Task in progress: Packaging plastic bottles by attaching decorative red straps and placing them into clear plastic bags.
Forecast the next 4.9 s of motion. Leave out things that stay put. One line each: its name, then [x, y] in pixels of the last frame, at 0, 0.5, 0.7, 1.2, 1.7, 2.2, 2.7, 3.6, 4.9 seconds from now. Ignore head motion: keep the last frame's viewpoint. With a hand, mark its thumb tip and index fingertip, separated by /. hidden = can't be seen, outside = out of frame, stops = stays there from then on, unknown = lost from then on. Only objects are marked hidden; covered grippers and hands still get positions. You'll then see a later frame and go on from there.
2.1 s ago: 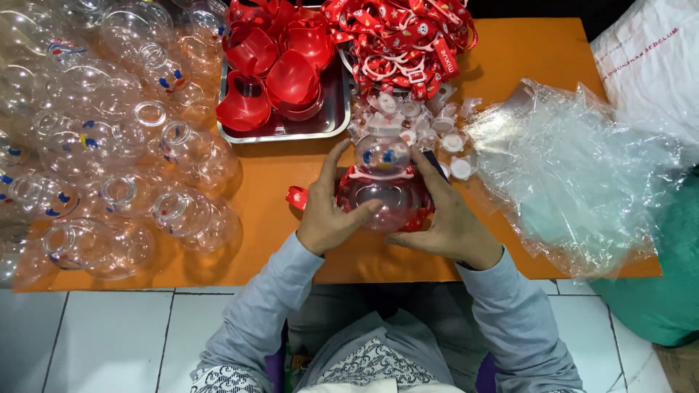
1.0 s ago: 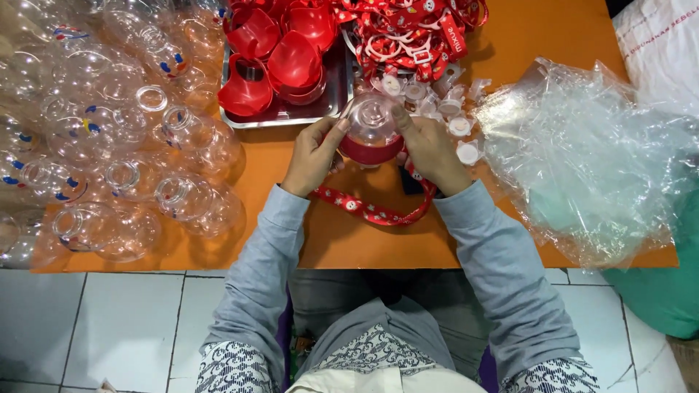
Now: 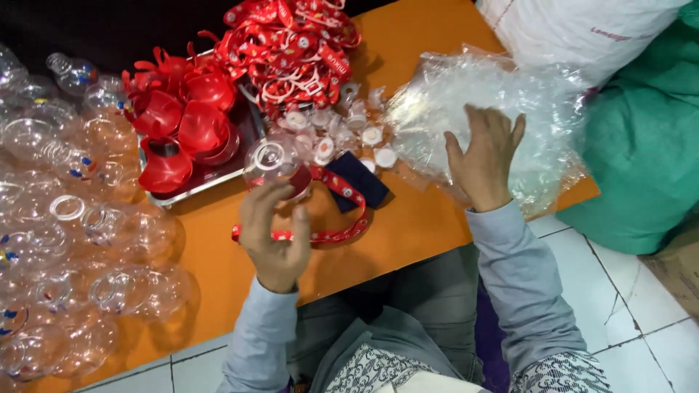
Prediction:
clear plastic bag: hidden [472, 165] [417, 204] [400, 238] [378, 247] [350, 271] [363, 262] [369, 222] [330, 117]
left hand: [302, 209]/[291, 190] [384, 214]/[380, 188] [388, 201]/[390, 185] [356, 227]/[364, 211] [333, 263]/[340, 261] [304, 268]/[315, 270] [333, 276]/[329, 266] [295, 266]/[298, 249] [242, 213]/[252, 183]
right hand: [448, 134]/[467, 109] [446, 149]/[445, 141] [382, 216]/[384, 216] [416, 185]/[410, 194] [427, 177]/[419, 193] [364, 269]/[353, 224] [379, 219]/[374, 214] [453, 150]/[449, 156] [323, 148]/[317, 153]

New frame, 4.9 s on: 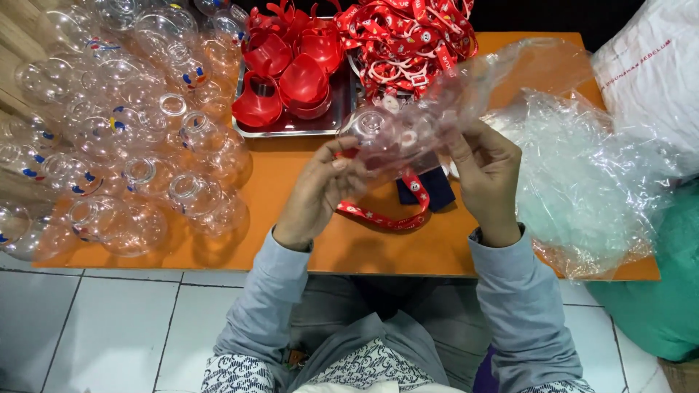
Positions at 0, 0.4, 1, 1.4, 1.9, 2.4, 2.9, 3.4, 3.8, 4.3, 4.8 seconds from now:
clear bottle with red holder and strap: [374, 138] [374, 138] [374, 138] [374, 138] [342, 190] [370, 154] [374, 143] stops
clear plastic bag: [464, 104] [454, 111] [451, 113] [432, 132] [386, 119] [325, 78] [340, 90] [439, 195] [426, 126] [400, 73] [391, 66]
left hand: [344, 161]/[355, 140] [340, 135]/[342, 119] [355, 130]/[356, 114] [344, 134]/[346, 117] [303, 130]/[302, 113] [328, 135]/[330, 121] [332, 135]/[330, 121] [367, 130]/[370, 110] [355, 126]/[358, 112] [343, 110]/[339, 106] [346, 112]/[340, 105]
right hand: [448, 128]/[438, 131] [447, 129]/[421, 129] [477, 116]/[390, 124] [341, 247]/[347, 183] [331, 226]/[348, 166] [380, 158]/[378, 128] [404, 146]/[396, 105] [416, 113]/[378, 102] [404, 119]/[394, 111] [388, 114]/[381, 94] [454, 98]/[428, 74]

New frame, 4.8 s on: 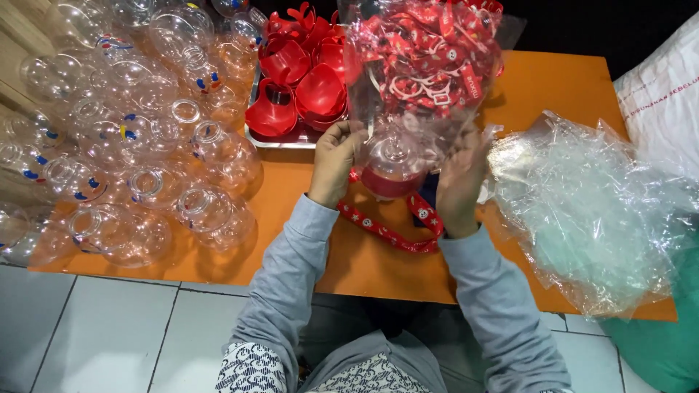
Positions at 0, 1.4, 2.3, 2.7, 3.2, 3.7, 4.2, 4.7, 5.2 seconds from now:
clear plastic bag: [417, 87] [381, 91] [374, 95] [373, 101] [374, 102] [365, 108] [382, 105] [406, 113] [409, 115]
left hand: [367, 132]/[361, 124] [394, 194]/[370, 140] [400, 198]/[368, 133] [400, 202]/[369, 134] [400, 198]/[372, 121] [398, 201]/[367, 126] [398, 202]/[371, 128] [398, 208]/[379, 137] [383, 196]/[371, 139]
right hand: [488, 132]/[459, 102] [389, 196]/[416, 130] [402, 188]/[417, 137] [413, 187]/[424, 133] [418, 174]/[416, 138] [423, 147]/[413, 157] [415, 154]/[410, 166] [409, 158]/[407, 168] [384, 193]/[405, 129]

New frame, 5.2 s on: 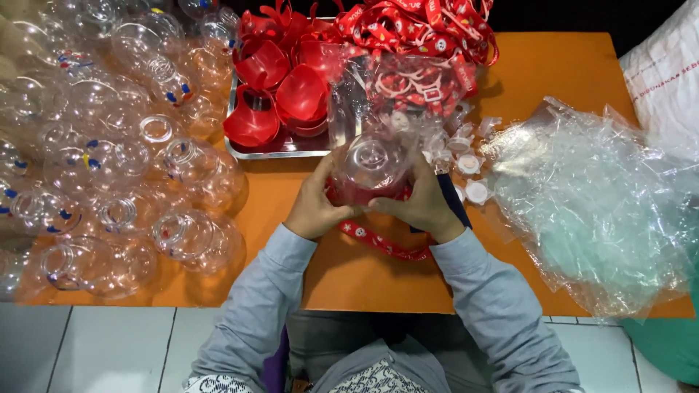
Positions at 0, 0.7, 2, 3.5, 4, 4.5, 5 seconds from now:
clear plastic bag: [391, 118] [405, 121] [376, 132] [376, 133] [381, 133] stops
left hand: [370, 206]/[352, 145] [340, 186]/[340, 187] [345, 192]/[341, 193] [337, 187]/[341, 178] [338, 173]/[336, 161] [327, 168]/[336, 187] [339, 176]/[343, 184]
right hand: [369, 205]/[388, 133] [371, 208]/[399, 122] [407, 193]/[406, 156] [413, 162]/[403, 158] [396, 160]/[403, 158] stops

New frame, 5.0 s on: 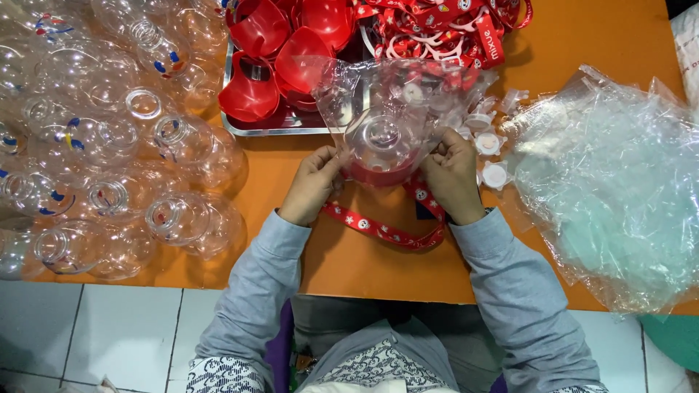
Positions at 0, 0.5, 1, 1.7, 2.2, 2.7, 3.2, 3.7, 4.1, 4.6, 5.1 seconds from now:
clear bottle with red holder and strap: [381, 148] [381, 148] [381, 148] [381, 148] [381, 148] [381, 148] [381, 148] [382, 144] [380, 144] [373, 143] [336, 140]
clear plastic bag: [390, 115] [388, 116] [386, 122] [382, 130] [380, 132] [382, 135] [389, 137] [384, 139] [382, 139] [375, 139] [335, 128]
left hand: [344, 156]/[349, 165] [339, 151]/[346, 157] [336, 153]/[341, 160] [338, 162]/[339, 166] [345, 167]/[342, 171] [346, 167]/[342, 172] [383, 207]/[329, 100] [400, 187]/[360, 106] [393, 180]/[365, 115] [396, 183]/[369, 129] [306, 137]/[346, 137]
right hand: [407, 142]/[414, 136] [406, 146]/[415, 144] [404, 138]/[409, 142] [410, 154]/[411, 156] [411, 152]/[410, 153] [404, 157]/[412, 149] [400, 203]/[432, 97] [376, 187]/[398, 112] [374, 188]/[396, 118] [370, 185]/[396, 113] [396, 168]/[390, 124]

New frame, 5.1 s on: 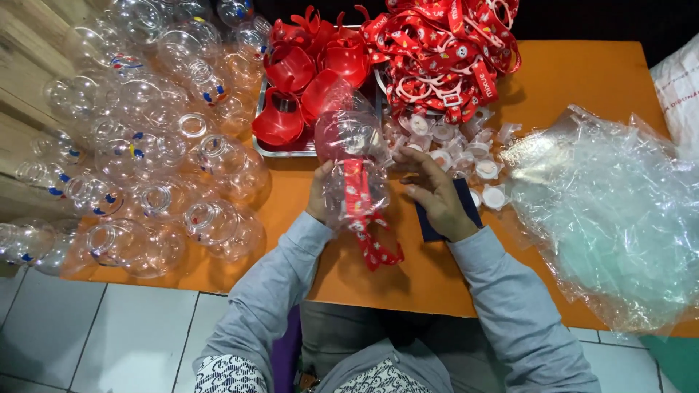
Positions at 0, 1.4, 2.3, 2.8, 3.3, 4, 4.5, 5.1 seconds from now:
clear bottle with red holder and strap: [353, 164] [386, 193] [396, 207] [396, 201] [396, 200] [394, 201] [399, 204] [394, 200]
clear plastic bag: [353, 153] [387, 204] [397, 225] [401, 213] [400, 210] [402, 211] [413, 209] [403, 209]
left hand: [327, 160]/[361, 161] [372, 178]/[388, 123] [381, 124]/[390, 121] [384, 193]/[377, 200] [391, 190]/[393, 184] [405, 216]/[420, 198] [393, 223]/[390, 216] [381, 216]/[351, 129]
right hand: [405, 186]/[400, 150] [411, 213]/[391, 208] [403, 218]/[425, 206] [414, 218]/[431, 211] [416, 213]/[418, 189] [410, 223]/[426, 221] [448, 215]/[457, 194] [424, 217]/[434, 204]

